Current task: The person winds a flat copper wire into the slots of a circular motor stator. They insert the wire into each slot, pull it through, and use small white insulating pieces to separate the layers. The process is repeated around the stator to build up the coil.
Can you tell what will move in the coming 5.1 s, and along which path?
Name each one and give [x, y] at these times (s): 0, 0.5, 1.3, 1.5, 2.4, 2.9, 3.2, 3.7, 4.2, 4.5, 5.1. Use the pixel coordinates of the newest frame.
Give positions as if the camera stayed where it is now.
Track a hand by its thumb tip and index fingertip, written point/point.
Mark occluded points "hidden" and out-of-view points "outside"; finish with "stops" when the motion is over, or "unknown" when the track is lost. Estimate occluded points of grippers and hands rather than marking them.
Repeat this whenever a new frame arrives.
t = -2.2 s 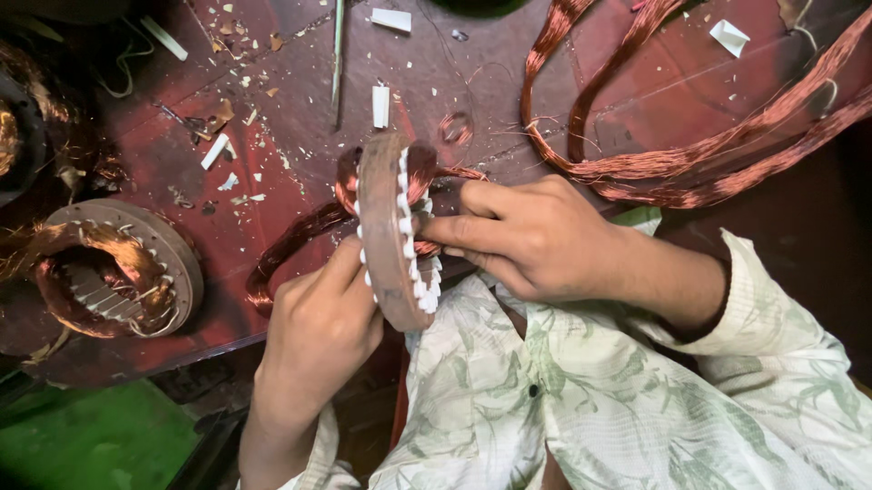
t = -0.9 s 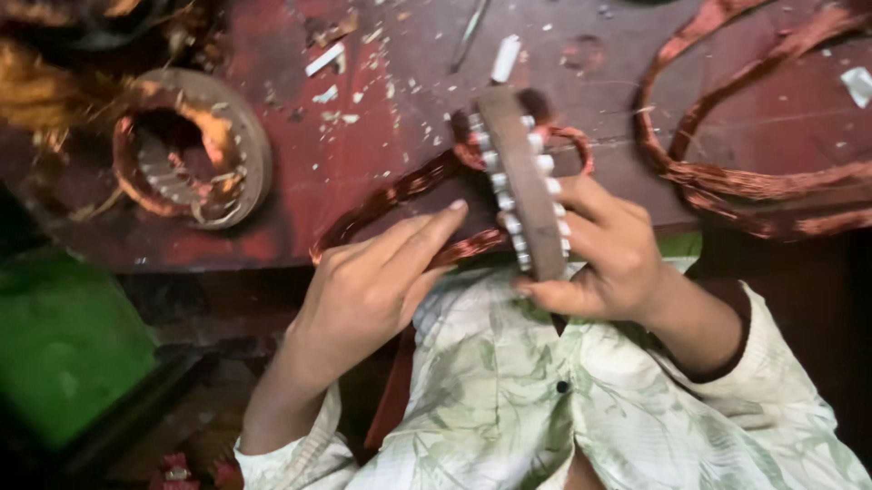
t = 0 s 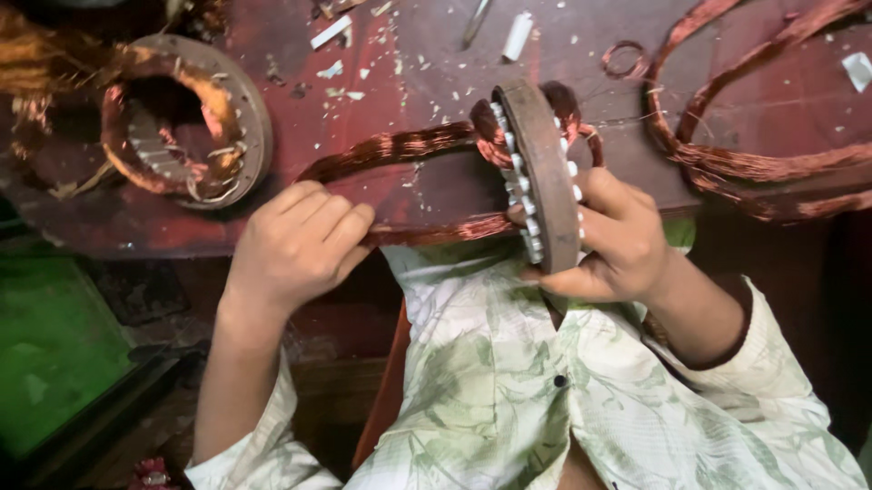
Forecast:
ring-shaped stator with white slot liners: [538, 177] [521, 196] [512, 188] [503, 168] [506, 171] [505, 189] [505, 187] [513, 189] [505, 186] [496, 178] [509, 174]
narrow copper wire coil: [436, 180] [448, 166] [460, 151] [458, 147] [462, 128] [460, 138] [468, 133] [544, 165] [536, 167] [529, 162] [539, 164]
left hand: [369, 235]/[372, 206] [468, 228]/[496, 192] [520, 203]/[533, 168] [519, 201]/[542, 156] [521, 187]/[530, 154] [510, 197]/[521, 156] [523, 192]/[520, 166] [529, 185]/[527, 152] [516, 185]/[512, 148] [521, 182]/[523, 159] [525, 188]/[533, 168]
right hand: [523, 277]/[527, 212] [524, 281]/[542, 217] [564, 271]/[548, 216] [586, 226]/[594, 156] [577, 185]/[576, 159] [558, 199]/[577, 179] [570, 187]/[580, 159] [569, 174]/[587, 163] [564, 178]/[581, 161] [562, 177]/[575, 159] [576, 176]/[580, 157]

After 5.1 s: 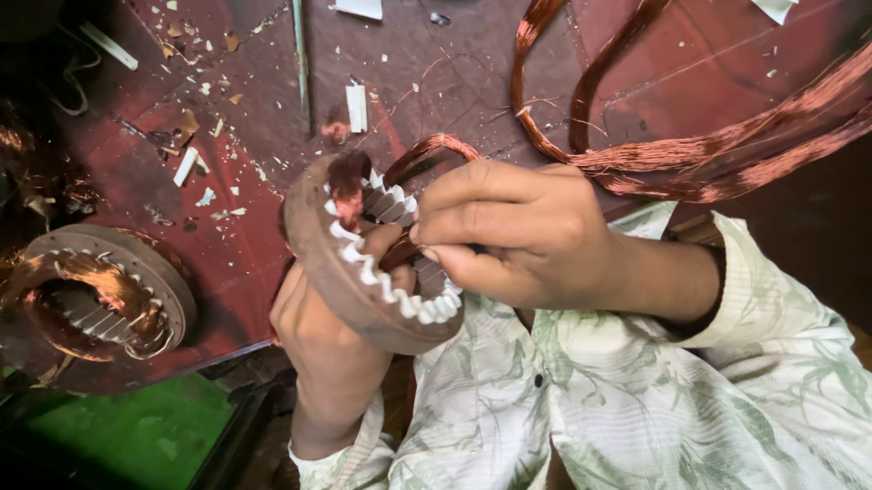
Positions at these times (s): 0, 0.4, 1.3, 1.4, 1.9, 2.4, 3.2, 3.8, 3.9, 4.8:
ring-shaped stator with white slot liners: [372, 253] [379, 260] [346, 271] [343, 273] [346, 262] [340, 250] [367, 252] [355, 274] [358, 269] [387, 274]
narrow copper wire coil: [395, 238] [402, 233] [392, 237] [389, 242] [388, 245] [391, 234] [393, 218] [388, 218] [385, 217] [319, 235]
left hand: [401, 255]/[395, 238] [401, 252]/[396, 231] [378, 263]/[363, 243] [378, 264]/[366, 233] [398, 276]/[374, 239] [376, 269]/[371, 232] [393, 245]/[372, 222] [376, 260]/[370, 240] [395, 257]/[374, 232] [388, 265]/[368, 240]
right hand: [439, 241]/[429, 227] [444, 233]/[436, 210] [449, 233]/[461, 217] [452, 238]/[462, 222] [448, 243]/[444, 220] [447, 241]/[443, 220] [432, 232]/[435, 209] [440, 244]/[450, 226] [445, 253]/[439, 228] [467, 250]/[446, 224]

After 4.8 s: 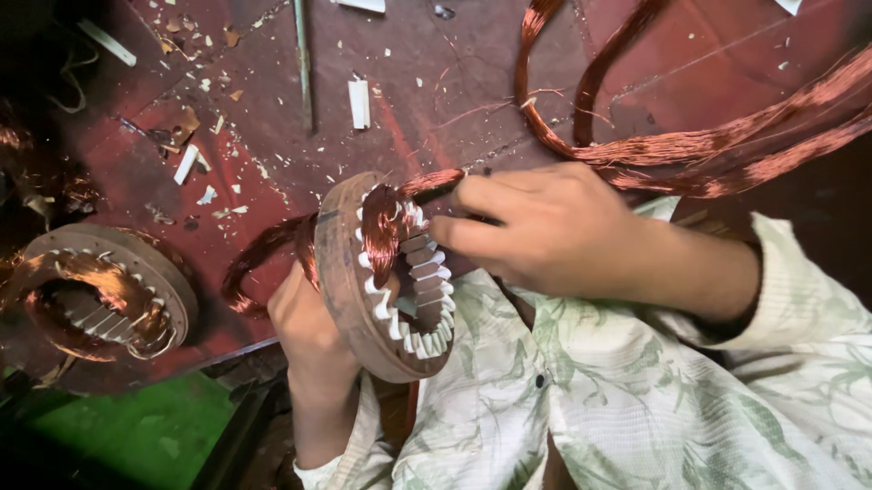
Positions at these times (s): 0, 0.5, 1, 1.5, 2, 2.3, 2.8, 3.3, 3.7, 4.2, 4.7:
ring-shaped stator with white slot liners: [384, 276] [390, 260] [390, 248] [400, 258] [395, 252] [381, 253] [391, 241] [402, 229] [400, 230] [365, 210] [389, 248]
narrow copper wire coil: [313, 238] [317, 244] [317, 251] [319, 257] [317, 266] [312, 259] [323, 245] [319, 257] [319, 257] [306, 237] [314, 240]
folded white insulating piece: [362, 4] [362, 4] [362, 4] [362, 4] [362, 4] [362, 4] [362, 4] outside [398, 122] [453, 243] [423, 237]
left hand: [385, 267]/[364, 242] [375, 265]/[359, 249] [323, 293]/[299, 257] [310, 294]/[285, 265] [418, 295]/[392, 262] [447, 279]/[394, 256] [423, 268]/[394, 247] [466, 269]/[395, 252] [465, 293]/[383, 263] [447, 285]/[370, 255] [453, 299]/[385, 287]
right hand: [465, 251]/[443, 225] [488, 243]/[444, 224] [457, 252]/[444, 214] [483, 235]/[440, 211] [493, 246]/[438, 210] [483, 258]/[436, 224] [485, 243]/[453, 220] [407, 69]/[357, 19] [390, 65]/[387, 28] [471, 258]/[470, 246] [437, 251]/[438, 240]

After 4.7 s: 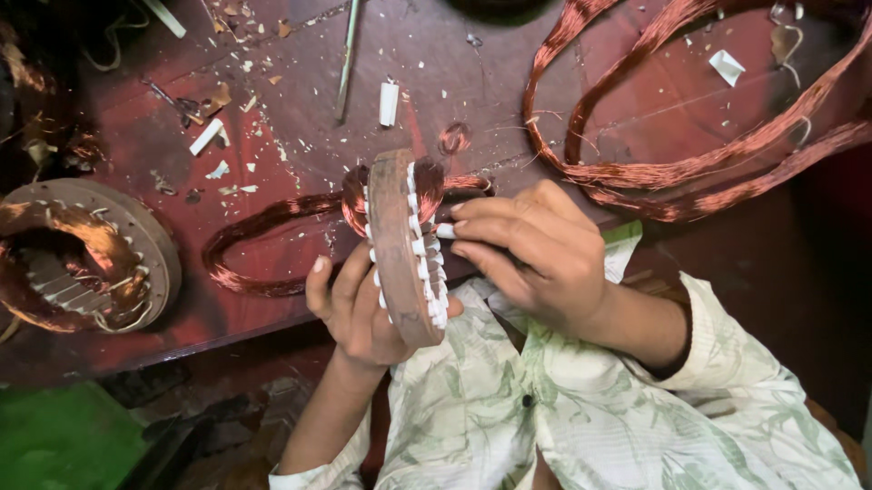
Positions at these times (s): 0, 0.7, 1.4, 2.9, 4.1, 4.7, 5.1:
ring-shaped stator with white slot liners: [406, 248] [412, 246] [413, 246] [404, 246] [434, 226] [404, 282] [391, 297]
narrow copper wire coil: [338, 231] [339, 228] [340, 225] [335, 254] [341, 278] [326, 286] [387, 273]
left hand: [458, 302]/[396, 284] [461, 299]/[396, 279] [464, 298]/[397, 275] [372, 303]/[385, 281] [340, 358]/[308, 319] [403, 241]/[383, 171] [405, 243]/[387, 194]
right hand: [457, 246]/[464, 229] [462, 242]/[463, 224] [496, 244]/[461, 227] [450, 316]/[450, 268] [458, 324]/[467, 244] [469, 324]/[444, 301] [459, 257]/[474, 222]

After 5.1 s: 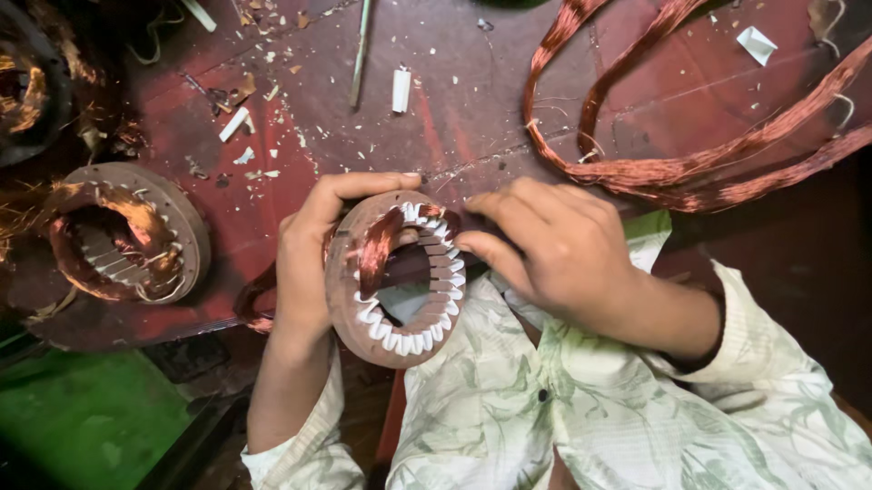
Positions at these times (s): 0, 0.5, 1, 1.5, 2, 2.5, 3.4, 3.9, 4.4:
ring-shaped stator with white slot liners: [395, 279] [400, 271] [414, 271] [418, 267] [425, 263] [426, 241] [461, 245] stops
narrow copper wire coil: [392, 256] [406, 234] [257, 308] [256, 300] [261, 305] [250, 316] [360, 275] [373, 276] [388, 268]
left hand: [410, 226]/[394, 178] [418, 223]/[394, 176] [412, 219]/[393, 171] [411, 220]/[393, 171] [405, 215]/[391, 165] [387, 209]/[378, 148] [386, 258]/[372, 222] [385, 247]/[376, 228] [375, 261]/[373, 240]
right hand: [464, 242]/[479, 207] [450, 224]/[451, 204] [452, 219]/[443, 191] [451, 203]/[461, 189] [453, 264]/[464, 217] [478, 314]/[462, 245] [503, 349]/[486, 254] [514, 335]/[499, 250] [509, 337]/[492, 246]

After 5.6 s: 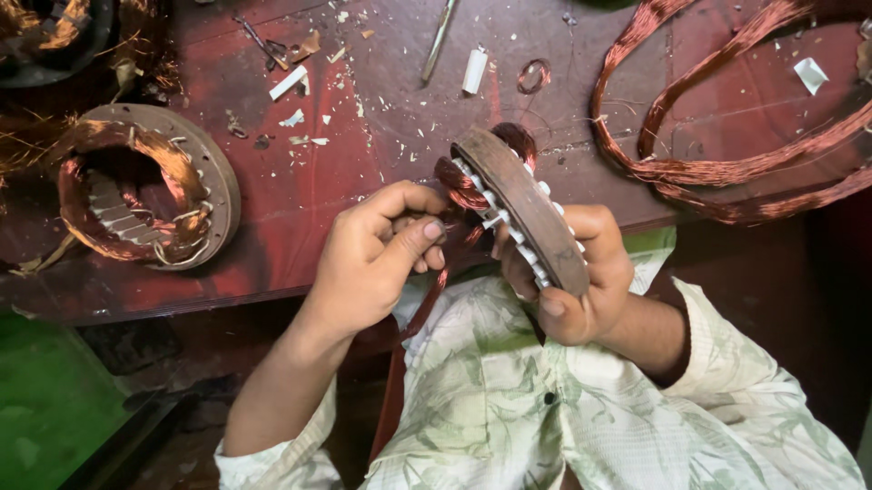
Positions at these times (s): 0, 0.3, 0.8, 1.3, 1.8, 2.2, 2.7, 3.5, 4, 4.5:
ring-shaped stator with white slot liners: [520, 214] [522, 206] [520, 211] [509, 214] [501, 221] [507, 224] [510, 225] [516, 220] [490, 255] [476, 280]
narrow copper wire coil: [439, 265] [445, 257] [444, 264] [443, 266] [444, 266] [444, 267] [440, 253] [433, 244] [434, 251] hidden
left hand: [433, 225]/[443, 211] [434, 229]/[446, 209] [443, 222]/[448, 216] [447, 209]/[455, 203] [442, 210]/[464, 200] [440, 212]/[465, 205] [439, 216]/[437, 196] [434, 198]/[431, 176] [427, 214]/[457, 153] [480, 246]/[488, 166]
right hand: [554, 300]/[546, 222] [562, 289]/[545, 217] [556, 288]/[541, 218] [540, 302]/[531, 227] [528, 313]/[523, 231] [541, 318]/[533, 232] [542, 321]/[533, 244] [550, 316]/[547, 225] [505, 358]/[507, 281] [478, 388]/[491, 322]

